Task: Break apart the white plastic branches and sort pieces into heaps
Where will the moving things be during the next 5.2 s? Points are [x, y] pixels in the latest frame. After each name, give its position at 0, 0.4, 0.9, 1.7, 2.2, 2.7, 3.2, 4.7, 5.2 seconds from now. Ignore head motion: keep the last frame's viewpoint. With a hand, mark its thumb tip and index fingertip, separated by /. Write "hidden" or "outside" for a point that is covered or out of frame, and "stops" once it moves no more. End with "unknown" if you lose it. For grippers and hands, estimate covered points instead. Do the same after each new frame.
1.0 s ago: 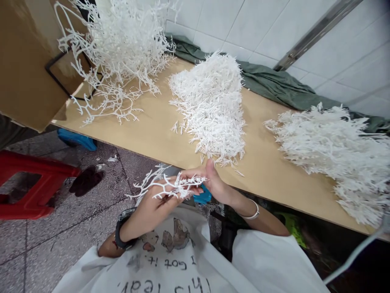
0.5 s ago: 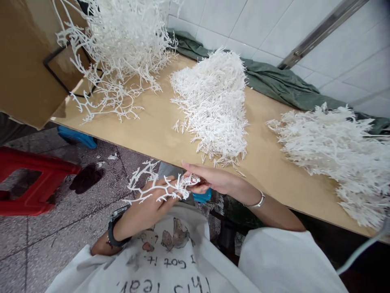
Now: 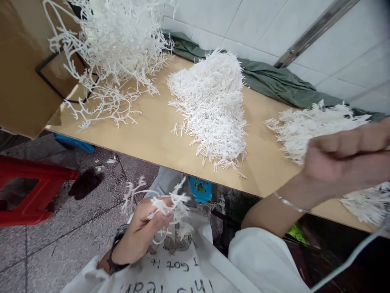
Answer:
white plastic branch: [163, 205] [178, 178] [179, 174] [188, 183] [185, 167] [188, 188] [193, 177] [173, 201] [178, 175]
left hand: [169, 203]/[163, 224] [189, 181]/[187, 198] [186, 174]/[187, 193] [165, 156]/[203, 171] [182, 171]/[182, 162] [198, 178]/[196, 176] [204, 175]/[196, 183] [181, 198]/[175, 218] [183, 180]/[181, 192]
right hand: [330, 117]/[325, 161] [229, 124]/[229, 123] [196, 173]/[196, 179] [226, 128]/[228, 130] [199, 173]/[196, 178] [211, 168]/[223, 178] [223, 171]/[203, 177] [344, 82]/[312, 128] [231, 122]/[233, 125]

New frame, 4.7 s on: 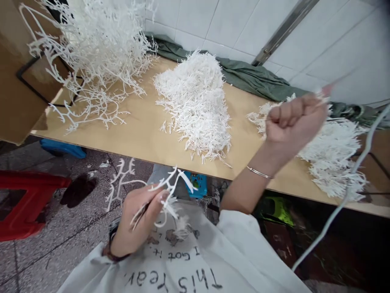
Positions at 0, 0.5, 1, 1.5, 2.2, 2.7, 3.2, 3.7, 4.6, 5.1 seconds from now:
white plastic branch: [161, 191] [166, 169] [164, 184] [167, 161] [166, 173] [169, 162] [138, 163] [137, 171] [128, 183] [146, 192]
left hand: [169, 187]/[165, 206] [170, 172]/[170, 184] [172, 185]/[170, 201] [173, 160]/[172, 172] [173, 172]/[171, 186] [164, 153]/[170, 141] [128, 149]/[120, 130] [132, 181]/[145, 167] [138, 180]/[146, 191] [133, 185]/[142, 204]
right hand: [282, 80]/[271, 118] [212, 118]/[215, 121] [309, 104]/[283, 133] [203, 135]/[203, 141] [274, 111]/[270, 126] [199, 157]/[194, 156] [179, 182]/[174, 181] [161, 177]/[153, 172] [147, 166]/[144, 178] [168, 149]/[150, 172]

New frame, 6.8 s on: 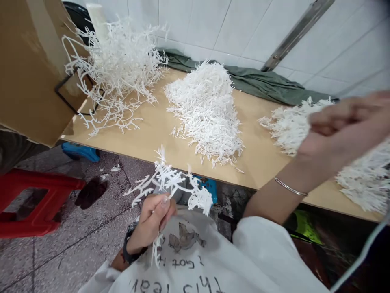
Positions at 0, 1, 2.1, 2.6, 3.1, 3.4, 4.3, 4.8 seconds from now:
white plastic branch: [169, 183] [173, 165] [175, 176] [185, 174] [167, 169] [172, 165] [185, 170] [187, 168]
left hand: [164, 196]/[167, 221] [181, 173]/[177, 195] [171, 192]/[181, 201] [179, 186]/[186, 204] [170, 183]/[185, 194] [179, 180]/[192, 191] [191, 186]/[202, 198] [191, 184]/[198, 200]
right hand: [254, 108]/[253, 125] [183, 182]/[183, 153] [180, 164]/[189, 178] [203, 136]/[196, 160] [225, 121]/[226, 118] [203, 151]/[191, 140] [216, 120]/[215, 122] [194, 138]/[204, 159]

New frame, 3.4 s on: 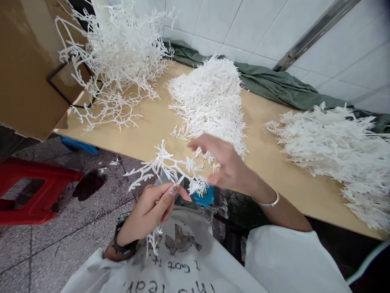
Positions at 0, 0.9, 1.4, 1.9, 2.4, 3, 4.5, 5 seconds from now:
white plastic branch: [169, 171] [182, 177] [185, 176] [177, 183] [178, 184] [176, 190] [179, 195] [187, 202]
small white plastic sprig: hidden hidden hidden hidden hidden hidden [210, 174] [231, 175]
left hand: [175, 189]/[189, 201] [188, 195]/[199, 209] [188, 193]/[195, 210] [184, 198]/[189, 220] [185, 197]/[180, 216] [180, 192]/[182, 186] [171, 202]/[182, 203] [182, 206]/[192, 224]
right hand: [205, 162]/[192, 145] [221, 123]/[219, 124] [195, 145]/[205, 167] [236, 104]/[242, 109] [181, 175]/[181, 172] [190, 182]/[195, 175] [198, 169]/[197, 188] [209, 165]/[217, 173]

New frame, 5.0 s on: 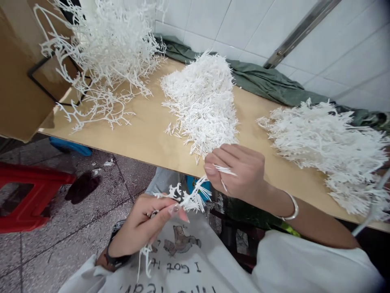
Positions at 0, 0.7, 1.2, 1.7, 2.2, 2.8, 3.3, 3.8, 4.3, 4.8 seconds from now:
white plastic branch: [182, 199] [163, 181] [175, 155] [179, 160] [175, 165] [179, 165] [179, 158] [180, 150] [187, 144] [167, 140]
small white plastic sprig: [223, 171] [261, 83] hidden hidden hidden hidden hidden hidden hidden hidden
left hand: [176, 204]/[187, 221] [148, 185]/[157, 197] [165, 163]/[173, 174] [171, 172]/[180, 184] [169, 179]/[180, 183] [175, 177]/[185, 176] [172, 170]/[183, 169] [173, 168]/[183, 164] [179, 161]/[185, 157] [172, 160]/[179, 153]
right hand: [202, 162]/[210, 169] [236, 77]/[252, 104] [209, 111]/[204, 108] [174, 138]/[185, 149] [214, 106]/[212, 117] [178, 156]/[183, 158] [186, 121]/[192, 142] [188, 109]/[213, 130] [196, 101]/[214, 127] [216, 113]/[210, 110]

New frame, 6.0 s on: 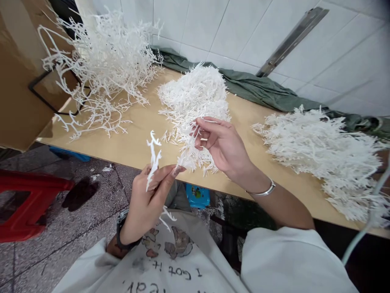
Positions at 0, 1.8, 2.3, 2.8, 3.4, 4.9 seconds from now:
white plastic branch: [174, 167] hidden hidden [167, 159] [170, 176] [189, 207]

